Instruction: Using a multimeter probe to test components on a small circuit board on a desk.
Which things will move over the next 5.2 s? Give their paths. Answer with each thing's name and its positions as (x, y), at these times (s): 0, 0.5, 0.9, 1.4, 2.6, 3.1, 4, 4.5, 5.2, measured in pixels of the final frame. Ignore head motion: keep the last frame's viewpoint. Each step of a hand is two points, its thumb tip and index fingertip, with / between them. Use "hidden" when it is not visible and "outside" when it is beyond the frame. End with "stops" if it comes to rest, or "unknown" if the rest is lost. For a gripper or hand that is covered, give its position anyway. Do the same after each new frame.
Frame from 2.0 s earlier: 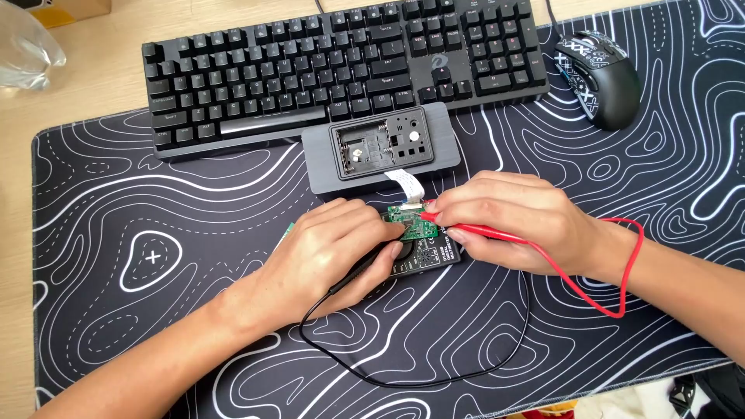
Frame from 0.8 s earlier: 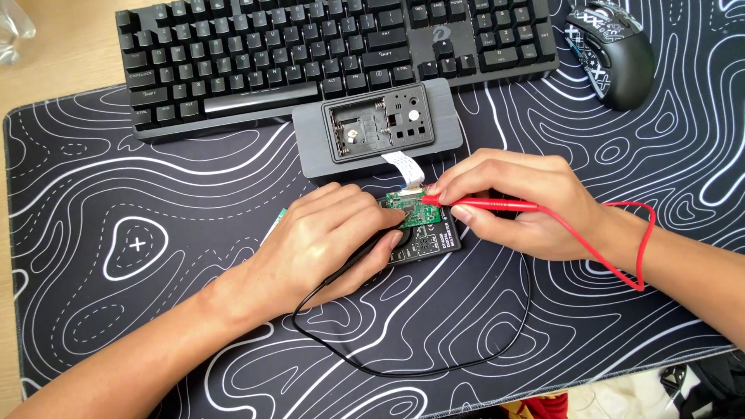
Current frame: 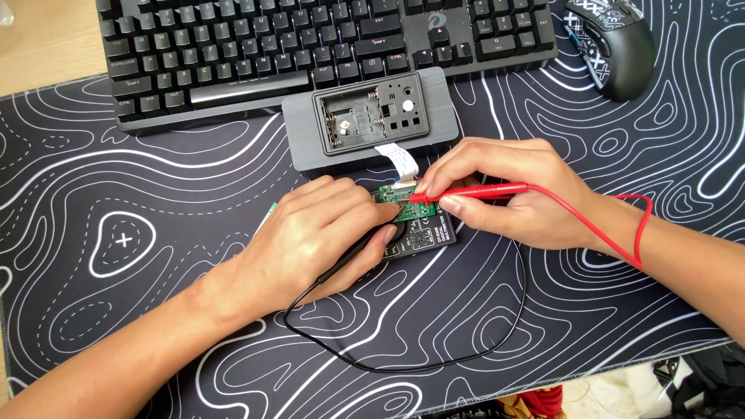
right hand: (442, 203)/(430, 196) (445, 197)/(434, 192) (446, 194)/(436, 189) (446, 194)/(437, 192) (442, 188)/(432, 188) (442, 193)/(431, 191) (445, 192)/(434, 188) (447, 204)/(430, 194) (450, 202)/(435, 194)

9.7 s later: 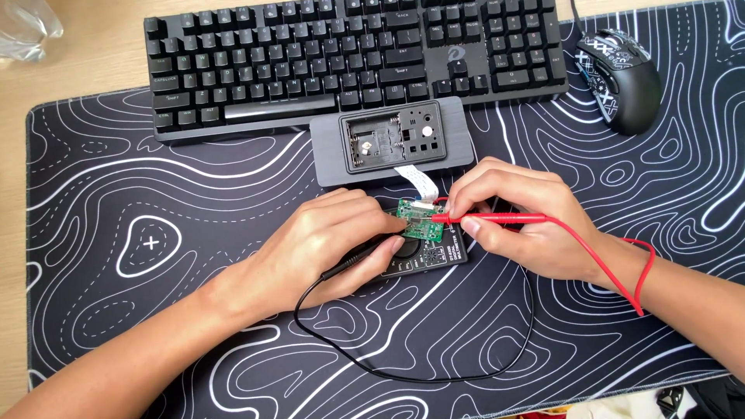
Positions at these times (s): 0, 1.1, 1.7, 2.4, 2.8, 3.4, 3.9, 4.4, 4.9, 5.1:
red multimeter probe: (487, 218) (477, 250) (474, 245) (478, 240) (479, 236) (483, 222) stops
right hand: (462, 222)/(455, 217) (459, 241)/(451, 243) (455, 238)/(448, 238) (456, 238)/(449, 232) (457, 237)/(450, 229) (458, 224)/(451, 216) stops

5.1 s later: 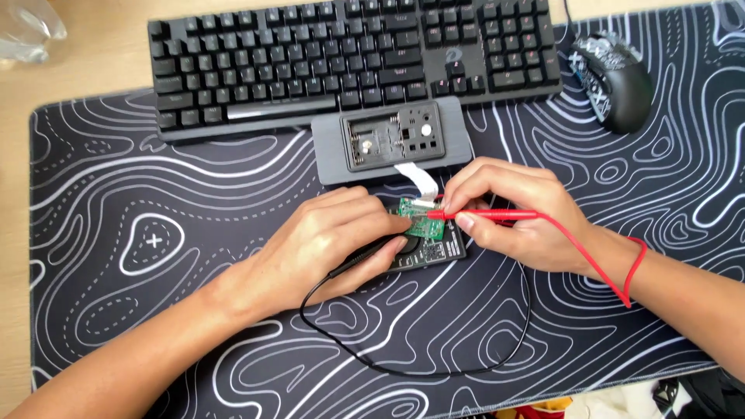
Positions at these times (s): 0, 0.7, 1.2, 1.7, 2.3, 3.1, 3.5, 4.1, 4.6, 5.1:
red multimeter probe: (480, 214) (482, 217) (482, 216) (486, 212) (475, 216) (482, 218) (483, 220) (480, 222) (495, 228) (480, 247)
left hand: (406, 243)/(410, 227) (407, 244)/(411, 228) (408, 247)/(414, 226) (402, 242)/(412, 226) (403, 242)/(411, 224) (402, 242)/(404, 222) (398, 240)/(402, 219) (398, 239)/(403, 230) (401, 234)/(395, 233) (405, 230)/(401, 224)
right hand: (458, 218)/(451, 211) (458, 218)/(452, 211) (457, 216)/(453, 211) (461, 215)/(457, 212) (452, 222)/(446, 215) (461, 220)/(462, 218) (461, 222)/(461, 222) (455, 227)/(458, 223) (471, 227)/(467, 223) (472, 260)/(459, 242)

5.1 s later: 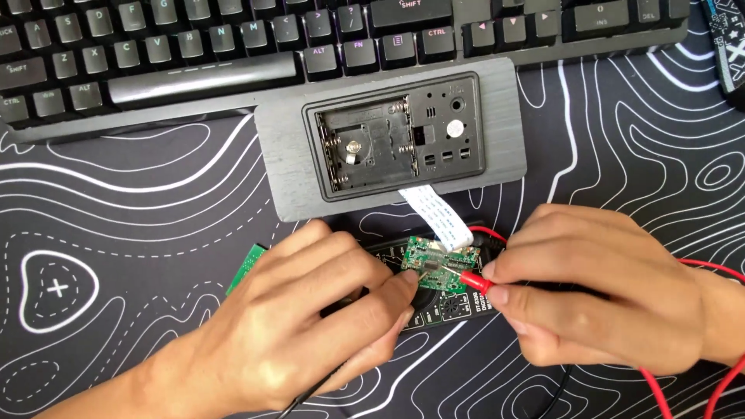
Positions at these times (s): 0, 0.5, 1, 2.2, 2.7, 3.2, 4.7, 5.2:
red multimeter probe: (524, 308) (522, 310) (507, 313) (537, 294) (538, 260) (543, 270) (549, 240) (536, 269)
black multimeter probe: (335, 370) (333, 369) (334, 362) (341, 354) (341, 355) (343, 341) (342, 356) (347, 354)
small green circuit board: (439, 264) (443, 266) (440, 268) (440, 298) (438, 300) (441, 290) stops
left hand: (415, 305)/(409, 289) (416, 299)/(407, 291) (414, 305)/(404, 292) (410, 340)/(413, 311) (409, 337)/(413, 311) (404, 328)/(414, 305) (412, 327)/(412, 306) (414, 323)/(412, 307)
right hand: (510, 326)/(493, 297) (495, 305)/(497, 297) (482, 309)/(509, 312) (509, 294)/(499, 270) (510, 258)/(496, 235) (510, 265)/(491, 251) (512, 258)/(497, 244) (519, 275)/(487, 252)

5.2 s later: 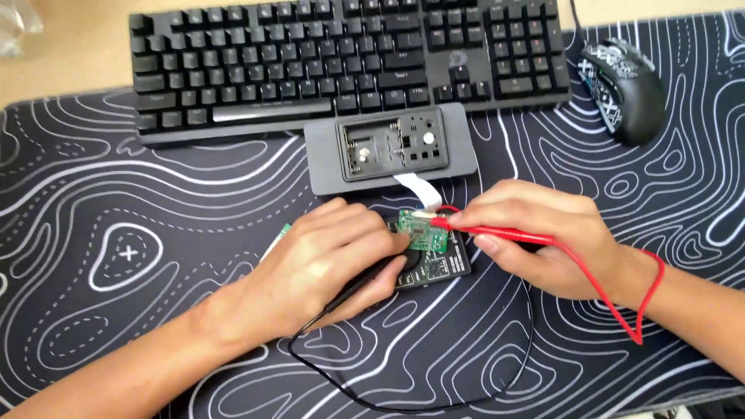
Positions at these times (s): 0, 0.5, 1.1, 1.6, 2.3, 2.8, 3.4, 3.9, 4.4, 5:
red multimeter probe: (491, 232) (490, 243) (482, 242) (476, 245) (475, 248) (476, 245) (485, 248) (489, 249) (493, 250) (495, 254)
right hand: (481, 238)/(457, 222) (479, 252)/(456, 228) (472, 254)/(453, 229) (467, 258)/(448, 232) (466, 259)/(449, 237) (470, 254)/(451, 232) (477, 248)/(458, 238) (480, 248)/(462, 238) stops

